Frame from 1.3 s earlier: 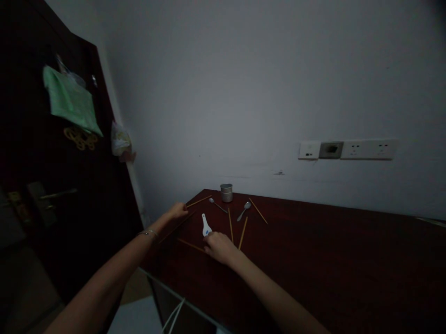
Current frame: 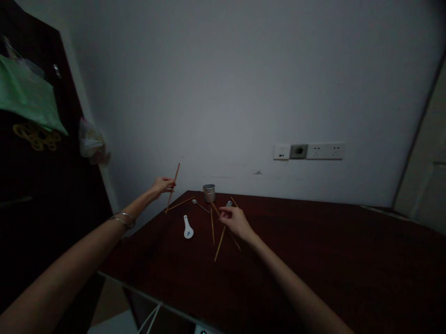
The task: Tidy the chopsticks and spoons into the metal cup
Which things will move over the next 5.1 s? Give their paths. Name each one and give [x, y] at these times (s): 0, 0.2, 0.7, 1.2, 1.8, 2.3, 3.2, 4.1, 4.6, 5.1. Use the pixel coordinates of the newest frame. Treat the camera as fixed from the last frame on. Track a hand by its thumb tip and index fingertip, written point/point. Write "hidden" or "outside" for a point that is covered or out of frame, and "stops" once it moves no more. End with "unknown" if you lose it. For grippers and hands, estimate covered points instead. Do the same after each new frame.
brown wooden chopstick: [173, 187] [202, 189] [266, 215] [276, 228] [277, 236] [278, 237] [277, 238] [266, 250] [263, 255] [262, 256]
brown wooden chopstick: [226, 225] [247, 217] [278, 222] [279, 229] [279, 236] [279, 237] [278, 239] [268, 250] [265, 256] [265, 257]
left hand: [175, 184]/[174, 185] [206, 182]/[204, 183] [268, 206]/[265, 204] [273, 218]/[270, 215] [276, 225]/[272, 222] [278, 227]/[273, 224] [277, 218]/[271, 216] [267, 232]/[264, 232] [264, 239]/[259, 232] [258, 233]/[258, 237]
right hand: [219, 220]/[214, 213] [245, 214]/[242, 209] [275, 218]/[276, 214] [276, 224]/[277, 220] [276, 228]/[276, 225] [275, 232]/[274, 227] [274, 232]/[276, 228] [283, 225]/[282, 226] [284, 228]/[284, 229] [275, 239]/[271, 237]

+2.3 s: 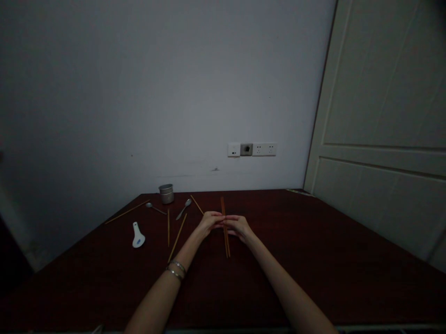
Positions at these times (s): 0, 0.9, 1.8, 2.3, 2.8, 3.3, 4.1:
brown wooden chopstick: [224, 226] [224, 228] [216, 240] [214, 246] stops
brown wooden chopstick: [226, 226] [226, 228] [218, 240] [216, 246] stops
left hand: [227, 217]/[223, 216] [227, 210]/[222, 209] [219, 224]/[216, 225] [216, 231]/[213, 226] [212, 227]/[212, 230] [210, 228]/[212, 229] [188, 221]/[187, 222]
right hand: [223, 222]/[224, 218] [223, 223]/[225, 219] [231, 215]/[230, 216] [232, 217]/[232, 218] [225, 229]/[222, 228] [223, 231]/[219, 231] [207, 205]/[205, 204]

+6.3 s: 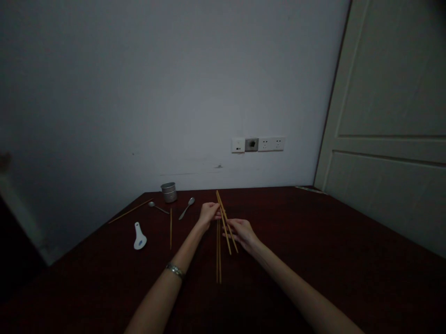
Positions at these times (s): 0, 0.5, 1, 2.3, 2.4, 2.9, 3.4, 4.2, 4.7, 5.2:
light wooden chopstick: [224, 223] [224, 223] [223, 224] [224, 232] [224, 232] [226, 241] [226, 245] stops
light wooden chopstick: [228, 223] [226, 223] [225, 224] [226, 232] [227, 232] [229, 241] [229, 245] stops
left hand: [222, 204]/[222, 207] [221, 204]/[221, 207] [223, 206]/[223, 208] [228, 212]/[229, 214] [229, 212]/[228, 215] [216, 204]/[215, 209] [212, 207]/[212, 210] [212, 207]/[212, 211] [212, 208]/[212, 211] [202, 186]/[204, 190]
right hand: [226, 220]/[227, 222] [226, 222]/[224, 223] [224, 224]/[222, 224] [226, 201]/[227, 201] [226, 202]/[227, 202] [223, 211]/[226, 210] [223, 219]/[225, 214] [223, 221]/[226, 217] [223, 220]/[226, 219] [208, 209]/[207, 208]

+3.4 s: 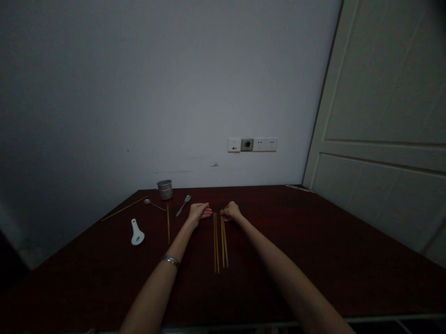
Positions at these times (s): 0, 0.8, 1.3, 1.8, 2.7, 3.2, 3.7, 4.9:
wooden chopstick: [125, 208] [125, 208] [125, 208] [125, 208] [128, 205] [129, 205] [126, 176] [224, 206]
wooden chopstick: [168, 225] [168, 225] [168, 225] [168, 225] [169, 222] [168, 224] [177, 207] [229, 205]
left hand: [210, 204]/[209, 207] [209, 204]/[209, 208] [209, 205]/[209, 208] [200, 184]/[202, 188] [126, 209]/[125, 210] [126, 209]/[126, 212] [128, 178]/[128, 178] [225, 205]/[224, 205]
right hand: [219, 215]/[222, 211] [219, 217]/[222, 214] [220, 217]/[222, 215] [205, 205]/[205, 205] [163, 223]/[168, 222] [166, 223]/[168, 223] [177, 204]/[179, 210] [228, 201]/[226, 206]

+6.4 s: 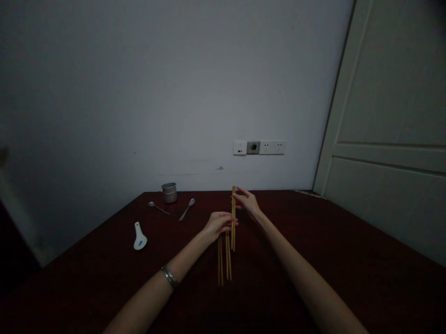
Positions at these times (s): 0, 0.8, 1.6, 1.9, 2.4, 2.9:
wooden chopstick: [233, 218] [235, 225] [233, 249] stops
wooden chopstick: [235, 218] [237, 225] [236, 249] stops
left hand: [235, 218]/[234, 217] [237, 220]/[235, 223] [222, 213]/[222, 217] stops
right hand: [234, 195]/[236, 188] [231, 202]/[234, 202] [229, 224]/[232, 223] stops

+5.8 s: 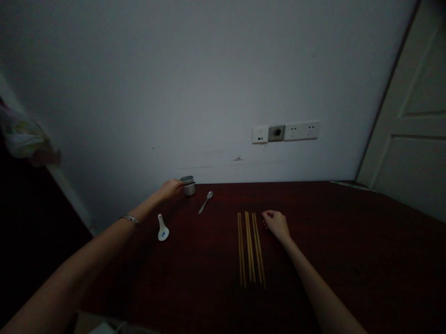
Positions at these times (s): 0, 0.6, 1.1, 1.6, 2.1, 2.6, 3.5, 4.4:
long-handled round metal spoon: [185, 184] [243, 192] [258, 213] [265, 221] [266, 223] [268, 232] [267, 237] [266, 236]
left hand: [186, 186]/[189, 185] [246, 190]/[245, 190] [261, 209]/[260, 209] [270, 218]/[267, 219] [267, 218]/[265, 220] [239, 199]/[241, 205] [228, 201]/[231, 206] [217, 191]/[218, 192]
right hand: [264, 214]/[261, 217] [264, 209]/[261, 211] [265, 198]/[263, 198] [264, 199]/[263, 200] [262, 204]/[263, 204] [263, 215]/[264, 216] [262, 223]/[262, 220] [276, 215]/[277, 211]

